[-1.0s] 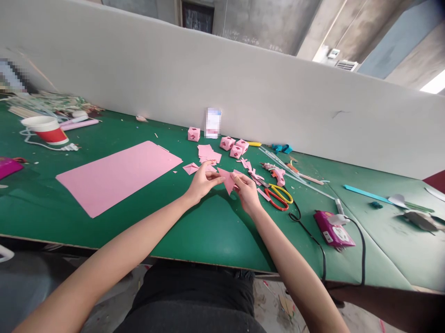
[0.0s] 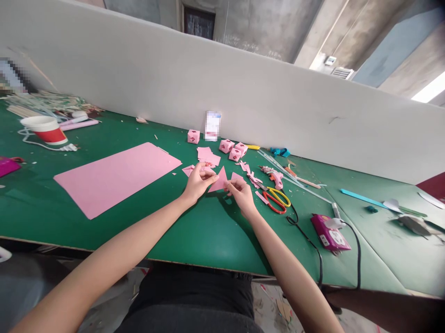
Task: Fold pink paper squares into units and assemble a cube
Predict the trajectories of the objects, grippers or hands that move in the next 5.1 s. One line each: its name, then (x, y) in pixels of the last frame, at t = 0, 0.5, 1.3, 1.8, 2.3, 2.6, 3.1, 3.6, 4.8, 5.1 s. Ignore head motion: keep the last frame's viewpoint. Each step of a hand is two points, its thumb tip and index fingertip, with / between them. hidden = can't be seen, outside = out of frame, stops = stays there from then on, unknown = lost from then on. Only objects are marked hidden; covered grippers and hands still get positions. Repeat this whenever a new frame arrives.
small pink paper square: (220, 181) (221, 187) (224, 187) (225, 183) (222, 186) (228, 177) (222, 178) (220, 181) (221, 183) (224, 178)
left hand: (220, 176)/(210, 165) (221, 182)/(219, 167) (223, 186)/(227, 172) (222, 183)/(223, 169) (216, 179)/(217, 164) (212, 168)/(207, 157) (223, 173)/(221, 165) (223, 172)/(215, 167) (221, 183)/(218, 170) (217, 175)/(215, 167)
right hand: (224, 180)/(224, 185) (223, 184)/(224, 181) (226, 186)/(226, 188) (240, 180)/(239, 180) (229, 183)/(228, 188) (238, 177)/(237, 181) (228, 180)/(227, 178) (223, 183)/(225, 180) (225, 184)/(228, 182) (230, 182)/(232, 180)

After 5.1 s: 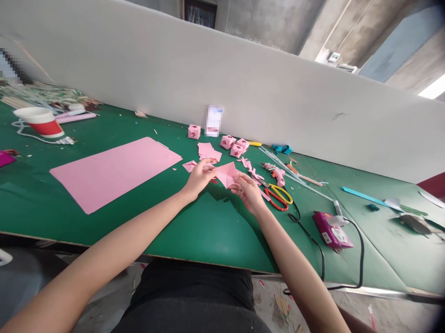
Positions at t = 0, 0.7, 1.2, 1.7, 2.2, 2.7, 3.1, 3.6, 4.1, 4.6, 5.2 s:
small pink paper square: (226, 174) (225, 184) (223, 181) (223, 176) (231, 173) (228, 172) (225, 174) (223, 172) stops
left hand: (219, 171)/(216, 162) (225, 182)/(224, 168) (226, 178)/(220, 167) (224, 174)/(216, 164) (221, 170)/(223, 162) (229, 176)/(224, 162) (228, 176)/(221, 161) (226, 174)/(220, 162) (225, 172)/(216, 160) stops
right hand: (232, 177)/(234, 176) (234, 173)/(232, 176) (230, 178)/(232, 172) (232, 174)/(231, 176) (236, 172)/(237, 176) (229, 176)/(232, 180) (234, 172)/(229, 176) (223, 180)/(226, 178) stops

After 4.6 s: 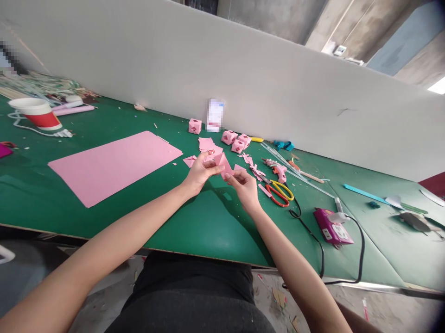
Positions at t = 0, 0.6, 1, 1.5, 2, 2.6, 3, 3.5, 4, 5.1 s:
small pink paper square: (222, 164) (223, 165) (222, 165) (222, 166) (224, 169) (225, 169) (226, 172) (227, 172) (230, 180) (229, 181)
left hand: (227, 168)/(217, 154) (226, 168)/(215, 153) (226, 168)/(216, 154) (227, 170)/(215, 153) (229, 172)/(219, 156) (229, 173)/(222, 160) (230, 175)/(223, 162) (229, 171)/(220, 159) (232, 177)/(226, 164) (230, 173)/(223, 162)

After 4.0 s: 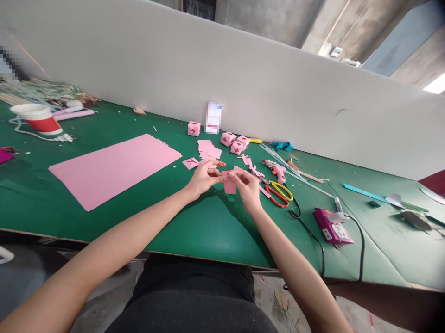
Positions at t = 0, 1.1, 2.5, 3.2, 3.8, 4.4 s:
left hand: (231, 179)/(225, 166) (229, 174)/(222, 164) (230, 179)/(225, 165) (226, 178)/(227, 168) (227, 178)/(226, 167) (218, 175)/(218, 163)

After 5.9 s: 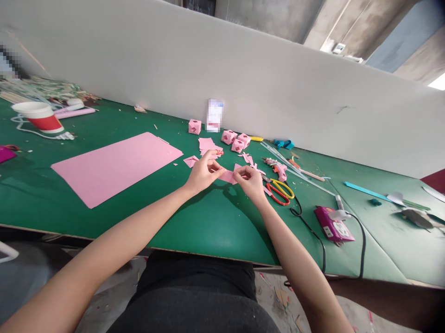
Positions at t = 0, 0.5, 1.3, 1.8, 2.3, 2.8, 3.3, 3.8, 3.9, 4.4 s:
left hand: (226, 171)/(222, 154) (225, 172)/(223, 157) (219, 165)/(217, 152) (218, 170)/(219, 155) (226, 170)/(223, 156) (223, 167)/(219, 155) (223, 168)/(218, 156) (229, 167)/(221, 155) (228, 166)/(220, 155) (223, 166)/(217, 154)
right hand: (234, 174)/(234, 176) (233, 174)/(232, 175) (233, 173)/(231, 177) (231, 176)/(229, 178) (232, 173)/(228, 174) (233, 171)/(231, 174) (228, 175)/(227, 167) (224, 175)/(229, 165) (224, 176)/(228, 166) (230, 170)/(229, 166)

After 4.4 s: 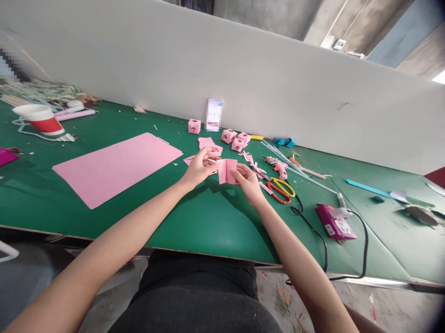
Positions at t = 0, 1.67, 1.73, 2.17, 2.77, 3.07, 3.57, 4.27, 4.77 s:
small pink paper square: (227, 171) (224, 168) (224, 168) (220, 165) (213, 161) (217, 164) (221, 165) stops
left hand: (223, 165)/(217, 154) (230, 173)/(226, 157) (229, 171)/(225, 156) (222, 167)/(217, 154) (222, 164)/(217, 152) (225, 164)/(220, 151) (227, 167)/(218, 153) (227, 168)/(220, 155) (227, 171)/(219, 156)

